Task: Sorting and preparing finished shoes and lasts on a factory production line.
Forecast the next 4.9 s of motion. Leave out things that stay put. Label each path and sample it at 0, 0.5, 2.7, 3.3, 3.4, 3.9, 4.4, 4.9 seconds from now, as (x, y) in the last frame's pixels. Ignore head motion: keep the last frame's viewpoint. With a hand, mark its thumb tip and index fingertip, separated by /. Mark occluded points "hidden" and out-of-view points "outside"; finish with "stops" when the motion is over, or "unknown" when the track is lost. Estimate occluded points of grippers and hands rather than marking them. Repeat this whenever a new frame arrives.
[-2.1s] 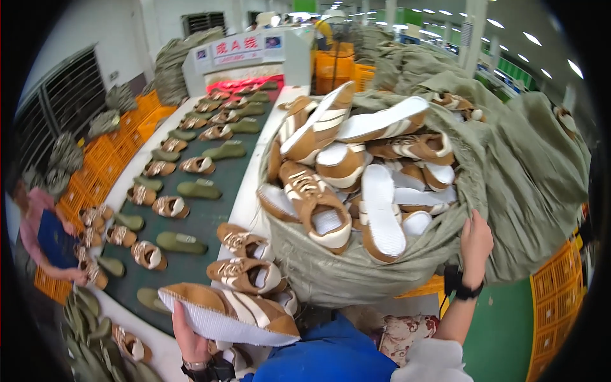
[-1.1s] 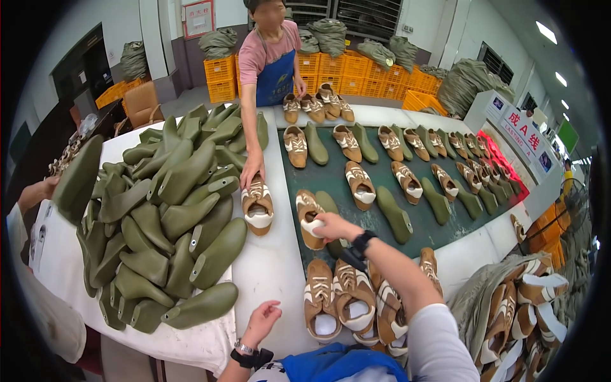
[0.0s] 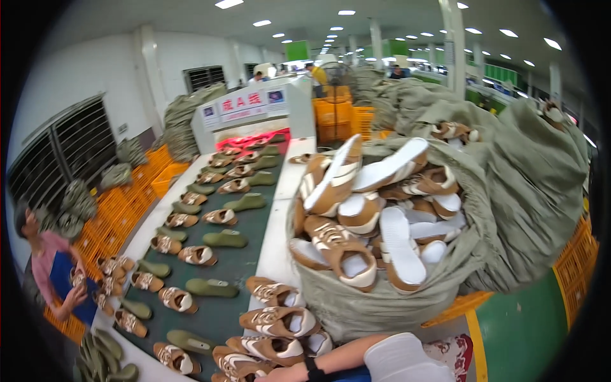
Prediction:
brown and white sneaker: (391, 164) (391, 164) (394, 164) (435, 185) (433, 178) (283, 299) stops
brown and white sneaker: (332, 175) (332, 175) (332, 175) (332, 175) (332, 175) (332, 175) (341, 171) (361, 143)
right hand: outside (272, 376)/(261, 373) (422, 146)/(432, 145) (468, 214)/(477, 181) (473, 225)/(486, 190) (321, 310)/(298, 308) (334, 208)/(317, 198) (368, 149)/(376, 111)

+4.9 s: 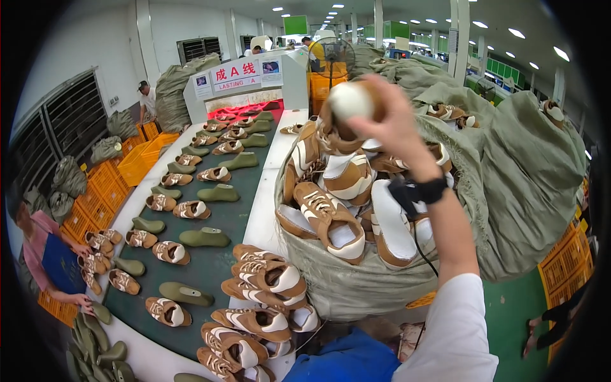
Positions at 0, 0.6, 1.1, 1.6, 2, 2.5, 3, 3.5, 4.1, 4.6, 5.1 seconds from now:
green shoe last: (191, 378) (191, 378) (191, 378) (191, 378) (191, 378) outside (173, 335) (178, 334) (169, 330) stops
brown and white sneaker: (348, 115) (236, 306) (207, 347) (165, 366) (146, 357) (146, 357) (146, 357) (146, 357) (146, 357) (146, 357) hidden
brown and white sneaker: (234, 344) (234, 344) (234, 344) (234, 344) (234, 344) (232, 344) (233, 345) (234, 344) (206, 346) (161, 339) (159, 335)
left hand: outside (194, 343)/(195, 324) (183, 361)/(193, 347) (162, 369)/(166, 364) (185, 378)/(175, 375) outside (180, 338)/(167, 332) (200, 337)/(186, 332) (247, 375)/(228, 367) (182, 353)/(169, 350) (168, 345)/(166, 345)
right hand: (356, 118)/(366, 79) (293, 291)/(290, 247) (262, 359)/(232, 327) (244, 375)/(217, 367) (248, 363)/(231, 356) (261, 365)/(257, 360) (266, 366)/(261, 362) (265, 367)/(259, 362) (239, 373)/(227, 369) (269, 333)/(263, 330) (278, 322)/(270, 317)

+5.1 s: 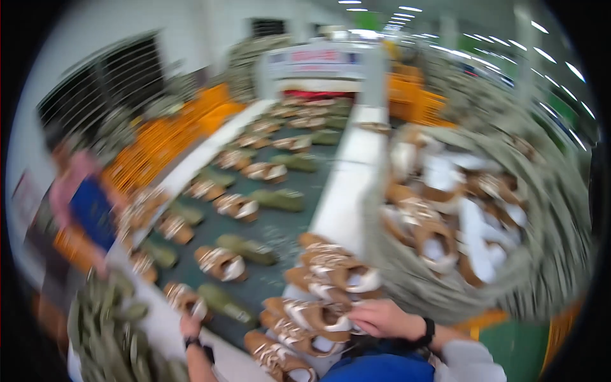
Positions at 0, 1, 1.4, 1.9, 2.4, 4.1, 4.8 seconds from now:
brown and white sneaker: (186, 301) hidden hidden hidden hidden (273, 300) (273, 300)
gray-green woven sack of shoes: (458, 258) (485, 237) (476, 214) (471, 221) (467, 221) (443, 260) (419, 278)
left hand: (196, 315)/(193, 314) (475, 180)/(471, 177) (466, 132)/(465, 126) (461, 155)/(460, 154) (466, 155)/(462, 157) (473, 286)/(485, 256) (428, 336)/(432, 330)
right hand: (357, 324)/(351, 317) (530, 197)/(537, 181) (519, 180)/(526, 169) (515, 199)/(506, 202) (515, 199)/(507, 207) (528, 248)/(520, 244) (508, 278)/(503, 271)

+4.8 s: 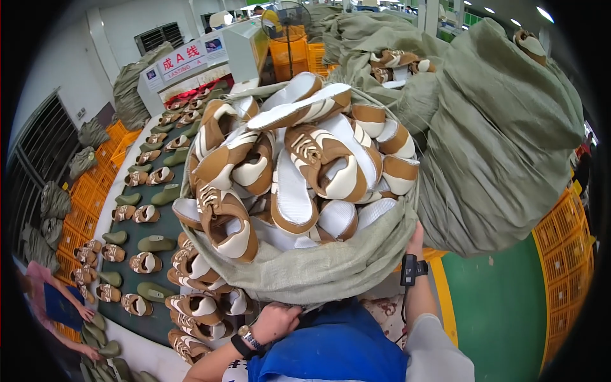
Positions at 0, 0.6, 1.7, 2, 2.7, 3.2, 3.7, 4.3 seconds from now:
gray-green woven sack of shoes: (305, 244) (305, 244) (267, 158) (265, 168) (231, 270) stops
brown and white sneaker: (218, 124) (218, 124) (218, 124) (218, 124) (199, 155) (133, 176) (160, 366) (122, 358)
left hand: (295, 315)/(297, 309) (269, 295)/(274, 295) (210, 142)/(217, 140) (208, 152)/(214, 153) (161, 196)/(162, 182) (121, 316)/(110, 294) (140, 373)/(145, 372) outside
right hand: (411, 216)/(400, 210) (383, 247)/(394, 237) (254, 94)/(256, 94) (243, 109)/(247, 104) (213, 130)/(197, 126) (164, 141)/(164, 139) (158, 353)/(162, 348) (148, 363)/(144, 358)

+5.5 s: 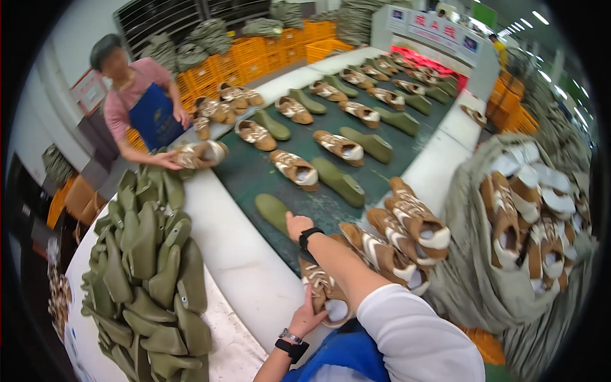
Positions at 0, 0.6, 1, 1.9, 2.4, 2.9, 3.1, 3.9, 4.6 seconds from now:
green shoe last: (277, 214) (307, 209) stops
brown and white sneaker: (504, 218) (504, 218) (507, 216) (326, 271) (299, 298) (307, 300) stops
brown and white sneaker: (325, 291) (320, 293) (331, 284) (334, 283) stops
brown and white sneaker: (527, 189) (527, 189) (527, 189) (527, 189) (534, 187) (521, 196) (469, 194) (257, 204) (266, 190)
left hand: (328, 313)/(309, 286) (312, 314)/(295, 291) (320, 307)/(305, 282) (312, 290)/(315, 278) (295, 311)/(299, 305) (291, 289)/(279, 273) (360, 294)/(359, 274) (277, 234)/(275, 228) (246, 253)/(235, 240)
right hand: (292, 225)/(292, 217) (434, 249)/(436, 232) (486, 253)/(495, 244) (344, 332)/(343, 321) (515, 206)/(523, 195) (535, 253)/(534, 238) (501, 260)/(489, 240) (394, 286)/(387, 281) (391, 295)/(386, 291)

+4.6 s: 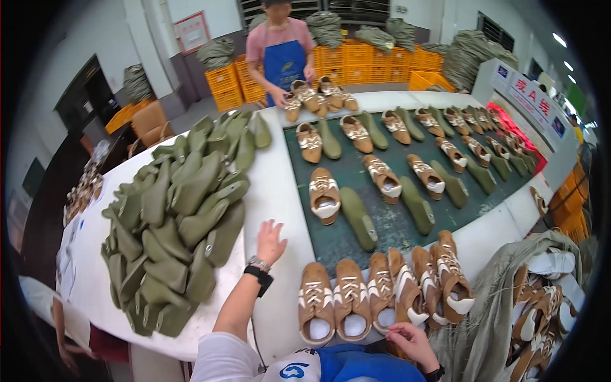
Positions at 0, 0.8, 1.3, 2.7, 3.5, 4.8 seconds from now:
green shoe last: (225, 232) (250, 241) (289, 257) hidden hidden (280, 269)
brown and white sneaker: (537, 307) (537, 307) (537, 306) (552, 305) (552, 305) hidden
brown and white sneaker: (575, 292) (575, 292) (575, 292) (575, 292) hidden (314, 244)
left hand: (282, 240)/(278, 224) (248, 254)/(235, 245) (279, 286)/(264, 269) unknown
right hand: (390, 336)/(388, 330) (418, 336)/(416, 327) (542, 312)/(543, 310) (521, 339)/(525, 325) unknown

